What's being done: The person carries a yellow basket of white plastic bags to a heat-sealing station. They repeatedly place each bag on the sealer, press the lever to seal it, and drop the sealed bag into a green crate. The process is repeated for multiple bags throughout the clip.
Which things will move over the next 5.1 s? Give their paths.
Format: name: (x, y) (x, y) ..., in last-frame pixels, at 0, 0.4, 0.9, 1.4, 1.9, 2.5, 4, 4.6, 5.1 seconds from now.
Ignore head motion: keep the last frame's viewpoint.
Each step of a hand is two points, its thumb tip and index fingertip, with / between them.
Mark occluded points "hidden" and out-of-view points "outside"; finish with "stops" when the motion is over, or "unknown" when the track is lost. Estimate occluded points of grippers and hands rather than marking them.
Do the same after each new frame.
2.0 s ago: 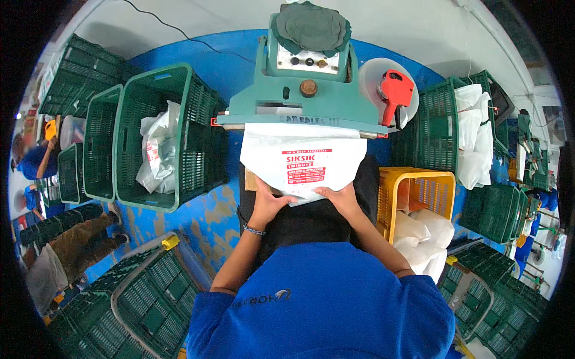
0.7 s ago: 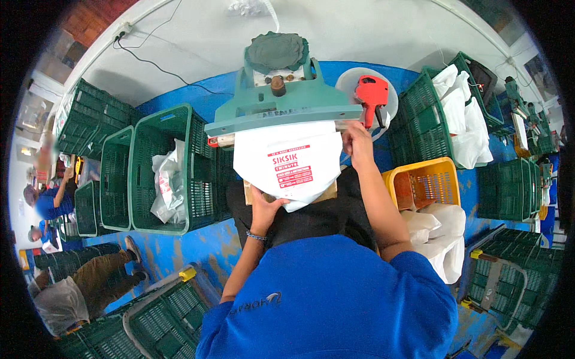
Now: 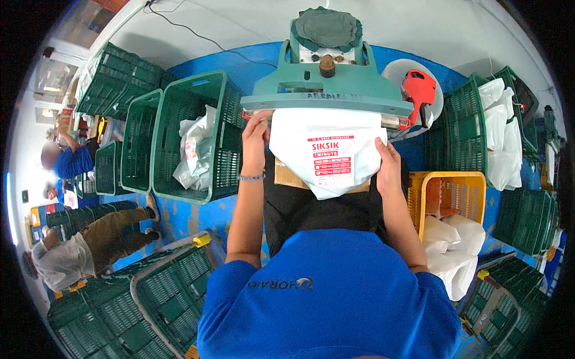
white plastic bag with red print: (328, 151) (304, 149) (156, 129) (189, 139) stops
white plastic bag with red print: hidden hidden (431, 232) (458, 246) (509, 206) (299, 132) (325, 125) (327, 109) (320, 148)
left hand: (265, 121)/(272, 116) (255, 171)/(249, 162) (124, 101)/(120, 96) (198, 100)/(204, 96) (359, 211)/(375, 222) (233, 110)/(232, 117) (267, 126)/(262, 112) (255, 119)/(255, 119) (276, 138)/(278, 140)
right hand: (378, 140)/(372, 135) (375, 166)/(368, 162) (441, 241)/(446, 239) (488, 252)/(482, 252) unknown

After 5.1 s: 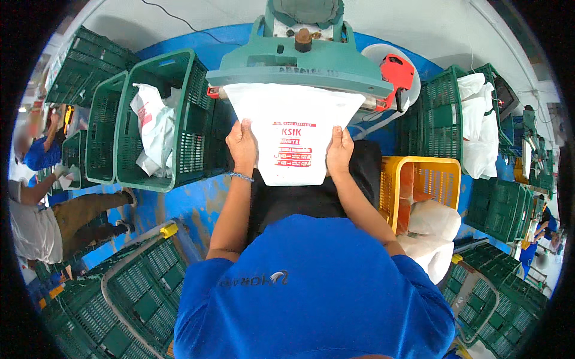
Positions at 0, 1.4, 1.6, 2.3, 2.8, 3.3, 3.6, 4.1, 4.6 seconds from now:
white plastic bag with red print: (292, 130) (292, 143) (292, 141) (294, 124) (298, 120) (297, 119) (298, 120) (297, 117) (297, 138)
red label gun: (396, 75) (396, 75) (396, 75) (396, 76) (395, 158) (375, 177) (424, 94) (397, 75) (397, 75)
left hand: (246, 119)/(248, 122) (238, 121)/(244, 118) (245, 147)/(247, 141) (240, 105)/(239, 107) (242, 96)/(242, 99) (243, 97)/(243, 100) (247, 105)/(247, 108) (243, 107)/(245, 111) (264, 150)/(256, 135)
right hand: (336, 126)/(332, 123) (348, 128)/(340, 129) (343, 152)/(340, 154) (380, 97)/(402, 97) (375, 189)/(382, 176) (380, 211)/(391, 182) (409, 115)/(415, 112) (415, 111)/(422, 108) (312, 170)/(323, 150)

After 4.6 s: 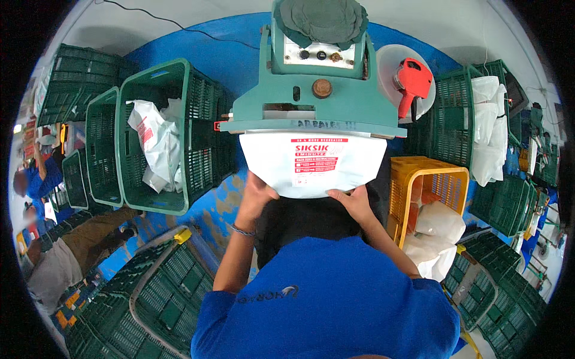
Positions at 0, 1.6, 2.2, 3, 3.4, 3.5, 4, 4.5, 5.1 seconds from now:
white plastic bag with red print: (313, 163) (306, 150) (296, 136) (305, 149) (303, 153) (300, 155) (205, 150) (161, 158) (161, 158)
white plastic bag with red print: hidden hidden hidden hidden hidden hidden (456, 244) (442, 224) (482, 269)
left hand: (281, 183)/(270, 160) (299, 198)/(289, 177) (296, 193)/(289, 173) (228, 132)/(230, 120) (222, 131)/(227, 122) (223, 149)/(233, 137) (129, 155)/(119, 140) (71, 178)/(66, 167) (353, 205)/(355, 190)
right hand: (329, 194)/(338, 170) (330, 196)/(343, 172) (372, 137)/(379, 119) (360, 157)/(354, 147) (355, 162)/(349, 155) (348, 180)/(346, 169) (425, 194)/(428, 189) (454, 216)/(452, 216) (525, 285)/(519, 277)

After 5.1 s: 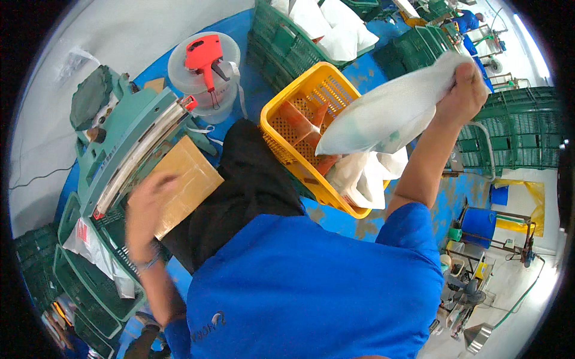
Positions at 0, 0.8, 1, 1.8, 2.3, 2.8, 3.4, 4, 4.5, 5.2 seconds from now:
white plastic bag with red print: (391, 109) (70, 303) (51, 310) (56, 278) hidden (58, 293) (71, 241) (79, 215) (150, 195) (143, 197)
left hand: (173, 192)/(174, 180) (92, 223)/(86, 213) (71, 243)/(64, 235) (73, 192)/(74, 185) (38, 269)/(37, 265) (61, 246)/(57, 256) (61, 227)/(57, 223) (86, 230)/(90, 220) (133, 205)/(140, 206) (106, 196)/(110, 195)
right hand: (467, 60)/(451, 64) (84, 188)/(94, 156) (50, 121)/(69, 103) (133, 232)/(133, 232) (60, 144)/(62, 144) (115, 122)/(125, 101) (144, 133)/(139, 110) (166, 114)/(171, 122) (182, 144)/(186, 149) (166, 122)/(171, 125)

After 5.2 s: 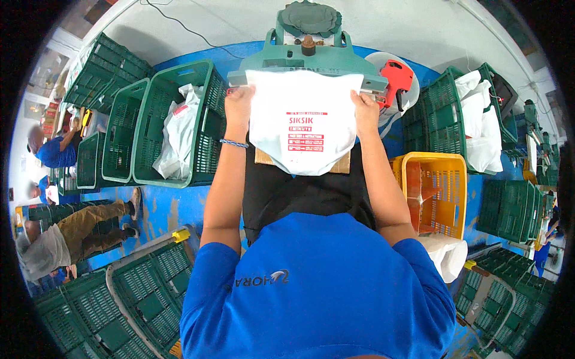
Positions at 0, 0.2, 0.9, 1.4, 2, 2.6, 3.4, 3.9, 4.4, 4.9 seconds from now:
white plastic bag with red print: (303, 121) (304, 133) (304, 140) (304, 117) (304, 123) (304, 122) (307, 139) (310, 150) (306, 141) (306, 138)
red label gun: (395, 79) (395, 79) (395, 79) (395, 79) (398, 81) (358, 163) (401, 81) (392, 77) stops
left hand: (254, 89)/(256, 92) (259, 103)/(260, 106) (252, 108)/(261, 109) (255, 109)/(254, 103) (252, 105)/(254, 106) (269, 112)/(269, 111) (269, 138)/(265, 133) (278, 161)/(270, 155) (283, 162)/(273, 156) (284, 160)/(276, 153)
right hand: (351, 95)/(350, 100) (350, 109)/(348, 112) (355, 112)/(350, 115) (365, 102)/(362, 105) (383, 100)/(403, 102) (356, 185)/(357, 171) (397, 100)/(413, 95) (366, 137)/(380, 125) (318, 155)/(332, 137) (317, 147)/(332, 133)

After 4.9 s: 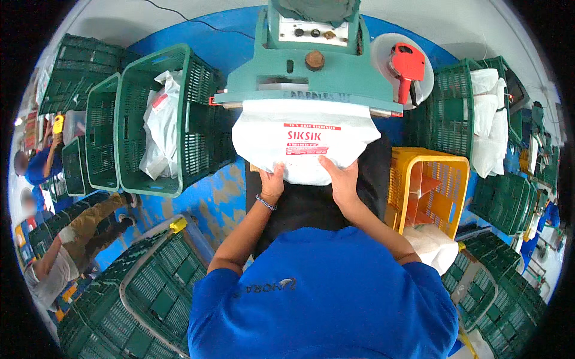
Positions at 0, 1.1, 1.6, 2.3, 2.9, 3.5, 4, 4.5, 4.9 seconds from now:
white plastic bag with red print: (305, 141) (300, 133) (295, 125) (302, 135) (304, 138) (306, 141) (299, 149) (144, 126) (214, 169)
left hand: (280, 163)/(271, 152) (277, 153)/(270, 141) (276, 148)/(269, 138) (269, 151)/(266, 138) (226, 103)/(236, 99) (246, 96)/(250, 95) (247, 138)/(242, 117) (74, 123)/(63, 108) (299, 112)/(302, 102)
right hand: (320, 159)/(336, 140) (319, 157)/(335, 135) (375, 127)/(374, 116) (361, 133)/(357, 124) (356, 136)/(351, 128) (354, 140)/(349, 133) (348, 147)/(344, 137) (422, 245)/(427, 246) (424, 263)/(427, 264)

